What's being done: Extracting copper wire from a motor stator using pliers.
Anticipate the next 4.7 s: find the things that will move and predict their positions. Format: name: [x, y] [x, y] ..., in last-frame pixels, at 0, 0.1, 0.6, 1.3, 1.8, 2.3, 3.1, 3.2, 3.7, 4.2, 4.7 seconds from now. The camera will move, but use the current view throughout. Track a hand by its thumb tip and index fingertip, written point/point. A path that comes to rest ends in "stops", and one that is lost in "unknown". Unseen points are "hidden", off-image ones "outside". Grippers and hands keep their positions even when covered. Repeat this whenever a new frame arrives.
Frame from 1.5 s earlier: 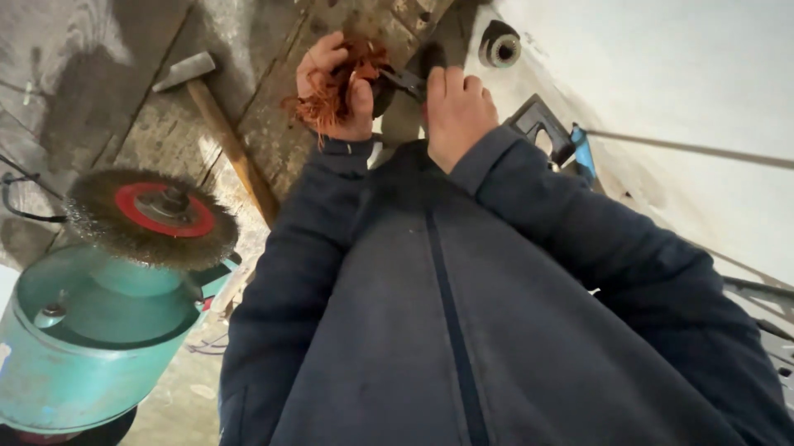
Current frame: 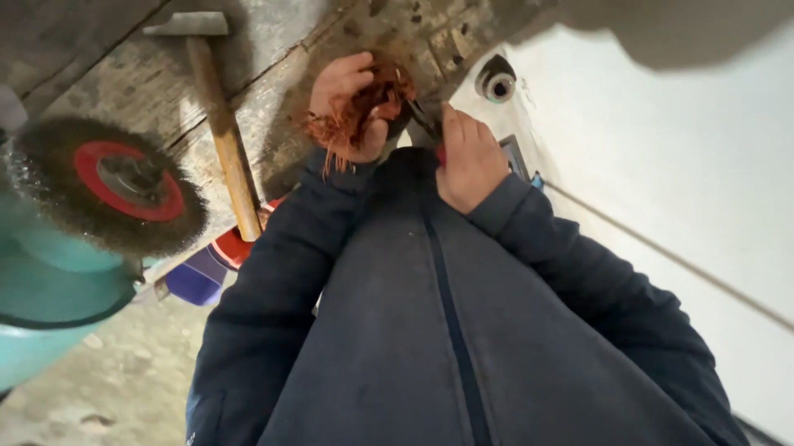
red-handled pliers: [434, 131] [425, 129] [408, 139] [442, 169] [395, 143] [384, 136] [400, 133] [399, 133] [428, 113] [328, 125] [401, 144]
motor stator with copper windings: [370, 103] [363, 103] [326, 94] [332, 119] [319, 95] [319, 103] [314, 100] [318, 95] [349, 75] [321, 85] [327, 91]
left hand: [383, 123]/[367, 74] [373, 117]/[360, 74] [333, 94]/[325, 70] [369, 129]/[337, 60] [345, 91]/[342, 71] [345, 94]/[342, 65] [350, 96]/[342, 69] [353, 91]/[346, 62] [377, 81]/[367, 32] [346, 79]/[346, 42] [314, 115]/[318, 71]
right hand: [446, 164]/[446, 102] [439, 165]/[439, 107] [419, 164]/[430, 112] [425, 214]/[421, 188] [402, 177]/[421, 117] [388, 177]/[411, 108] [410, 172]/[392, 151] [414, 174]/[392, 158] [466, 138]/[410, 129] [367, 159]/[348, 147] [443, 186]/[392, 171]

